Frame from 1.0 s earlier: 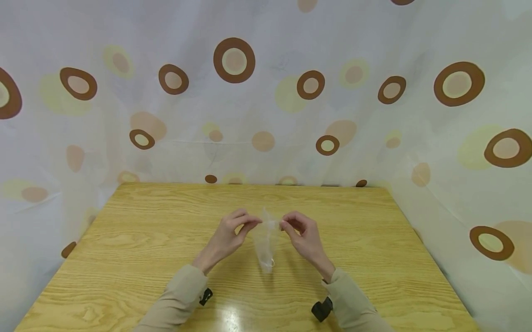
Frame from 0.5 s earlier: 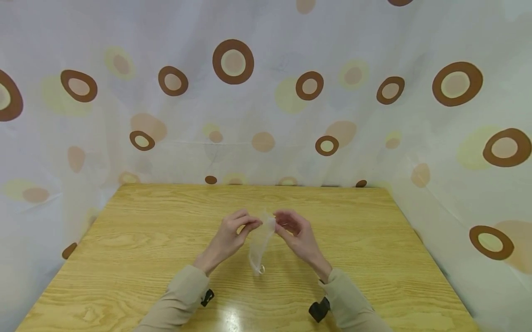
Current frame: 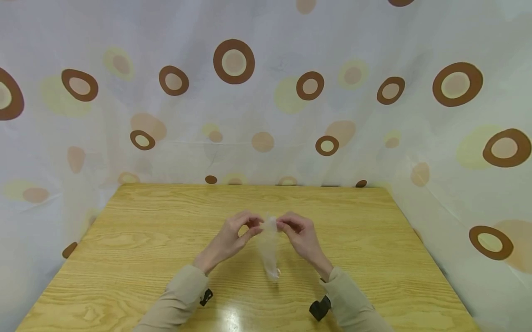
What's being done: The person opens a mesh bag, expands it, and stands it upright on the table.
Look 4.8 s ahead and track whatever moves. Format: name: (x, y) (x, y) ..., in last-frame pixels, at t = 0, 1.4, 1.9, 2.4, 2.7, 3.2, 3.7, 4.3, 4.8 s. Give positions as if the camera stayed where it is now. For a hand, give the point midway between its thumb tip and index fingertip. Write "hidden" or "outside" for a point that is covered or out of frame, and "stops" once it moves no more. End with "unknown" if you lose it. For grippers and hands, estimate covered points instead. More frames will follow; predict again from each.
left hand: (269, 226) (272, 233) (268, 229) (272, 236) (271, 234) (269, 233) (273, 236) stops

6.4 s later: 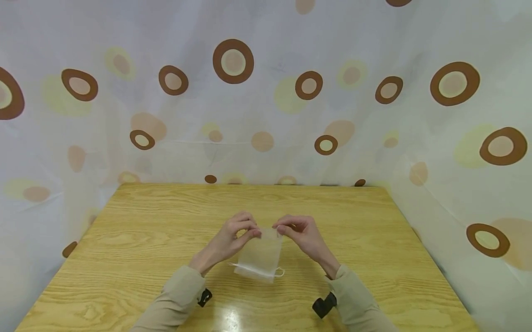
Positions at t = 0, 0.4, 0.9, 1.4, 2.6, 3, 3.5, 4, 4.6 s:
sheer white mesh drawstring bag: (260, 254) (259, 256) (261, 259) (260, 258) (270, 259) (265, 259) (269, 257) (265, 261) (268, 256)

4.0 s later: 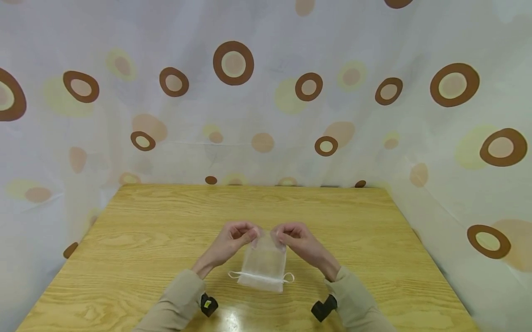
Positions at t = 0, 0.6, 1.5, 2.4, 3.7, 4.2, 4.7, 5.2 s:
sheer white mesh drawstring bag: (265, 262) (268, 257) (263, 241) (263, 232) (264, 230) (263, 230) (264, 232) (263, 235)

